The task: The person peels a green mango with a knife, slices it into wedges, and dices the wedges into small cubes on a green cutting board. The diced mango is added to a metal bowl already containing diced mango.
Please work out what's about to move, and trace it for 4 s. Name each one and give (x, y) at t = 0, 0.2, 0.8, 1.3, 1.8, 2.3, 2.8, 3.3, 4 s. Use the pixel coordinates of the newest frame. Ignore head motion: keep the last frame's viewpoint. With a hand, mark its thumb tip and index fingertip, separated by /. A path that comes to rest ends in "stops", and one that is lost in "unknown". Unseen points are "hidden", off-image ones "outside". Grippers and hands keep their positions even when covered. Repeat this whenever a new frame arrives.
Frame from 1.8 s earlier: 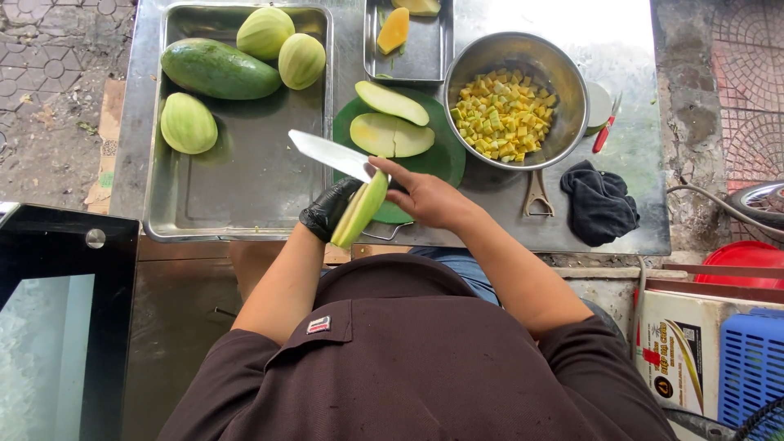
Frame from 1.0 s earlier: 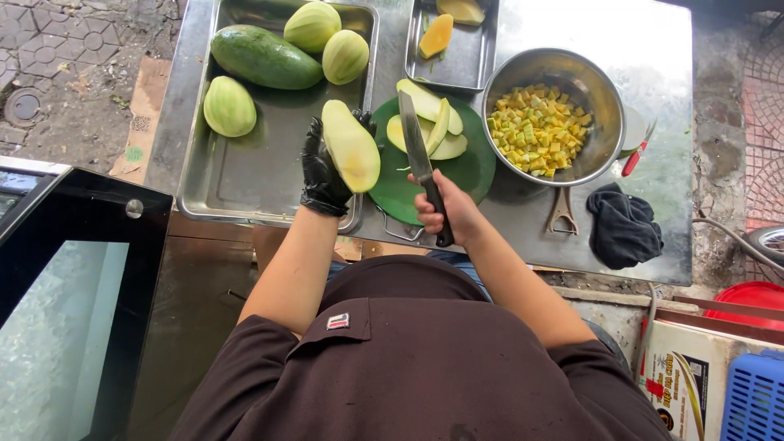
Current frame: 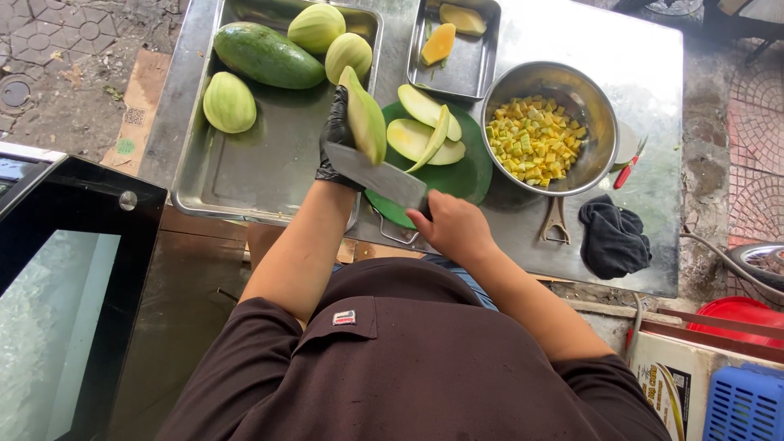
black-handled kitchen knife: (402, 186) (368, 170) (373, 180) (405, 196) (378, 193) (401, 188) (405, 177) (375, 147) (431, 125)
peeled green mango with flat cut sides: (364, 118) (383, 127) (393, 143) (393, 158) (408, 186) (381, 170) (372, 181) (370, 186) (345, 165)
green mango wedge: hidden hidden hidden hidden hidden hidden hidden (381, 179) (465, 114)
left hand: (334, 89)/(352, 82) (341, 90)/(360, 84) (367, 113)/(384, 107) (380, 125)/(397, 121) (401, 150)/(418, 149) (374, 140)/(388, 134) (364, 150)/(382, 151) (372, 156)/(384, 168) (334, 132)/(375, 143)
right hand: (409, 212)/(435, 211) (388, 200)/(418, 199) (397, 213)/(426, 210) (410, 223)/(439, 214) (411, 228)/(436, 217) (411, 216)/(437, 211) (413, 201)/(436, 198) (394, 178)/(393, 133) (446, 121)/(430, 142)

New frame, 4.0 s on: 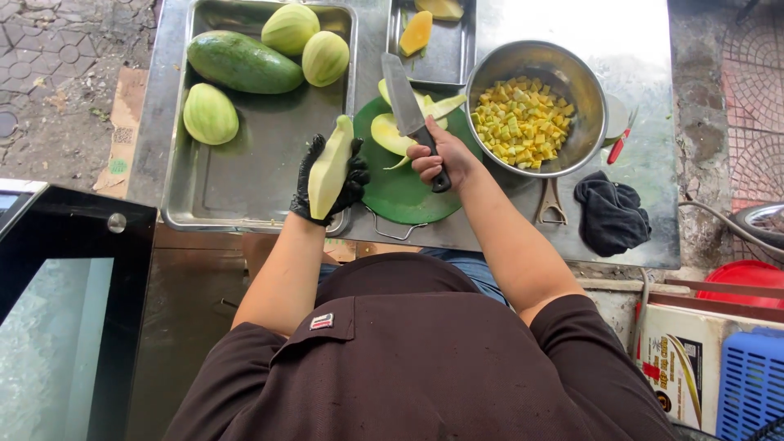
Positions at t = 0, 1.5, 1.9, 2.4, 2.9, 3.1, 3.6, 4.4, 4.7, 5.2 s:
black-handled kitchen knife: (414, 120) (355, 169) (369, 153) (376, 154) (415, 128) (416, 125) (394, 159) (358, 169) stops
peeled green mango with flat cut sides: (330, 168) (377, 166) (381, 188) (380, 201) (353, 183) (353, 165) (348, 148) (380, 155) (378, 157) (381, 176)
green mango wedge: (447, 105) (456, 128) stops
thin pale mango slice: hidden hidden hidden (394, 177) (439, 112) (434, 117) (419, 120) stops
left hand: (315, 136)/(358, 144) (379, 136)/(389, 128) (395, 156)/(407, 144) (386, 186)/(394, 165) (349, 169)/(369, 166) (340, 147)/(353, 142) (326, 113)/(365, 106) (365, 127)/(404, 117) (361, 119)/(380, 96) (379, 127)/(398, 108)
right hand: (429, 114)/(415, 137) (390, 204)/(395, 148) (397, 188)/(402, 135) (406, 184)/(397, 149) (428, 126)/(431, 161) (428, 121)/(415, 148) (421, 202)/(417, 162) (390, 204)/(390, 148) (385, 211)/(384, 153) (389, 205)/(394, 148)

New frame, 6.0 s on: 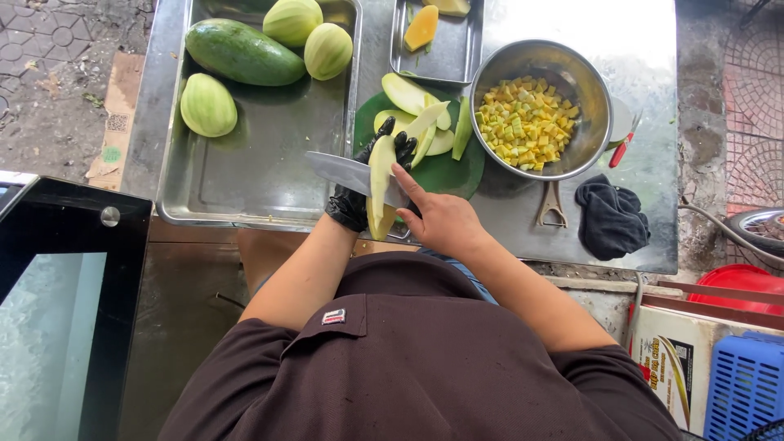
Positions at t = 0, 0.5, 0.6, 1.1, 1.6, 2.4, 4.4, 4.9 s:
black-handled kitchen knife: (365, 179) (372, 171) (371, 170) (380, 149) (403, 147) (446, 126) outside (693, 207)
peeled green mango with flat cut sides: (381, 186) (379, 191) (376, 190) (384, 172) (375, 177) (346, 168) hidden hidden
thin pale mango slice: hidden hidden hidden hidden (385, 159) (431, 129) stops
left hand: (379, 138)/(397, 122) (371, 147)/(391, 136) (370, 148)/(390, 145) (371, 164)/(388, 159) (361, 154)/(383, 153) (307, 132)/(365, 126) unknown
right hand: (400, 212)/(397, 162) (400, 201)/(398, 153) (399, 199)/(397, 151) (406, 182)/(406, 136) (396, 143)/(384, 130) (450, 131)/(436, 148) (737, 215)/outside (651, 229)/(713, 209)

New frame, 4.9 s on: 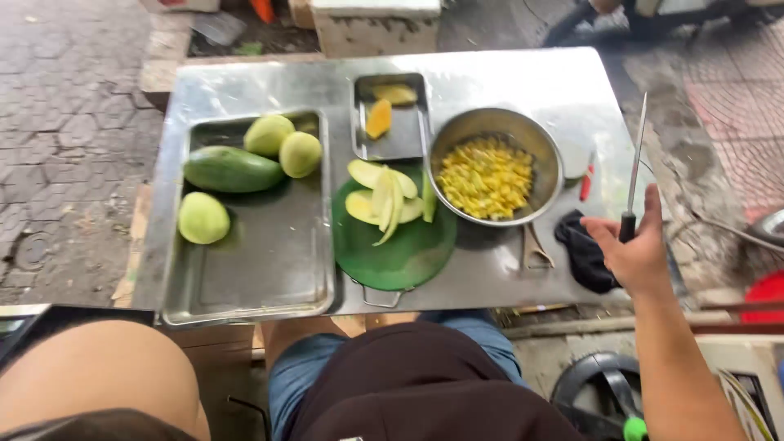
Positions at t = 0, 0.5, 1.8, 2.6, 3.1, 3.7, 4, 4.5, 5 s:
black-handled kitchen knife: (633, 190) (562, 139) (430, 248) (456, 250) (455, 253) (454, 251) (450, 253) (461, 249) (463, 248)
long curved mango strip with thin tail: (394, 211) (394, 211) (394, 211) (328, 143) (337, 131) stops
green mango wedge: (428, 196) (428, 196) (428, 196) (428, 196) hidden hidden hidden (370, 129) (345, 151)
thin pale mango slice: (380, 196) (380, 196) (372, 239) (366, 234) stops
thin pale mango slice: (387, 202) (387, 202) (371, 245) (363, 244) stops
right hand: (598, 221)/(656, 186) (514, 187)/(577, 148) (427, 291)/(460, 242) (445, 292)/(480, 252) (443, 299)/(477, 258) (444, 298)/(478, 259) (441, 298)/(475, 256) (450, 296)/(486, 258) (450, 299)/(482, 258)

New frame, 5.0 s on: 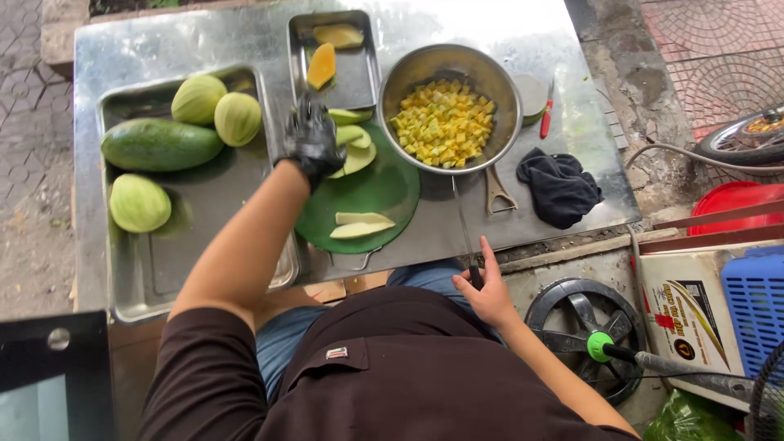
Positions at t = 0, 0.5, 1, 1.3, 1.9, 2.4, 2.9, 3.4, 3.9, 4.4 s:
black-handled kitchen knife: (466, 230) (445, 223) (390, 242) (388, 223) (377, 241) (366, 213) (391, 241) (400, 233) (414, 228) (400, 224)
green mango wedge: (343, 135) (312, 143) stops
thin pale mango slice: (363, 218) (378, 218) (362, 211) (379, 186) stops
thin pale mango slice: (359, 229) (373, 228) (364, 236) (362, 232) (361, 234) (366, 226) (364, 230) (365, 235) (365, 211) (364, 221)
left hand: (356, 162)/(345, 134) (356, 235)/(367, 221) (350, 243)/(353, 235) (347, 240)/(341, 237) (351, 240)/(348, 236) (352, 238)/(342, 228) (351, 238)/(356, 226) (354, 243)/(360, 221) (364, 222)/(358, 209) (358, 243)/(353, 221)
right hand: (455, 281)/(484, 240) (440, 271)/(457, 240) (414, 262)/(410, 244) (418, 249)/(403, 215) (404, 257)/(381, 230) (392, 241)/(372, 210) (423, 263)/(403, 232) (421, 262)/(410, 230) (434, 255)/(425, 219) (431, 259)/(413, 226)

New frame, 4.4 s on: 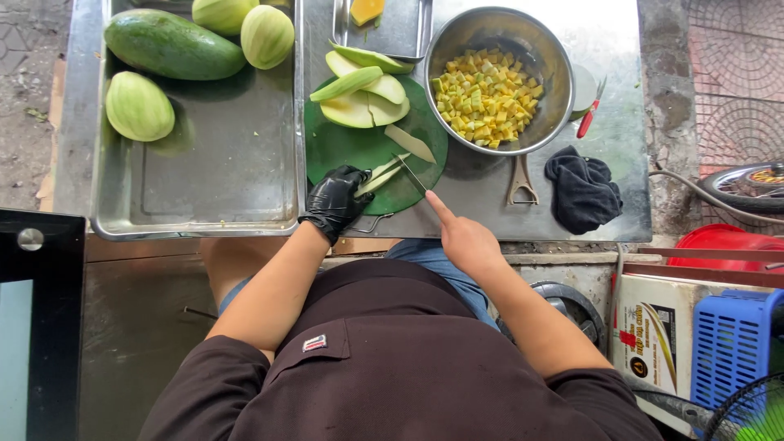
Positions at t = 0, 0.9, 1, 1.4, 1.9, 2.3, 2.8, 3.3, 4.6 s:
black-handled kitchen knife: (420, 185) (440, 190) (437, 190) (422, 174) (405, 191) (413, 178) (407, 179) (394, 191) (414, 180)
left hand: (372, 198)/(370, 174) (403, 183)/(397, 160) (399, 188)/(393, 160) (392, 195)/(379, 166) (364, 193)/(362, 173) (365, 192)/(366, 175) (363, 189)/(367, 170) (360, 193)/(359, 178) (352, 173)/(351, 170)
right hand: (445, 226)/(434, 189) (455, 223)/(454, 183) (453, 226)/(450, 186) (446, 214)/(433, 176) (431, 226)/(417, 189) (435, 222)/(424, 183) (431, 225)/(419, 185) (422, 226)/(405, 190) (447, 219)/(428, 183)

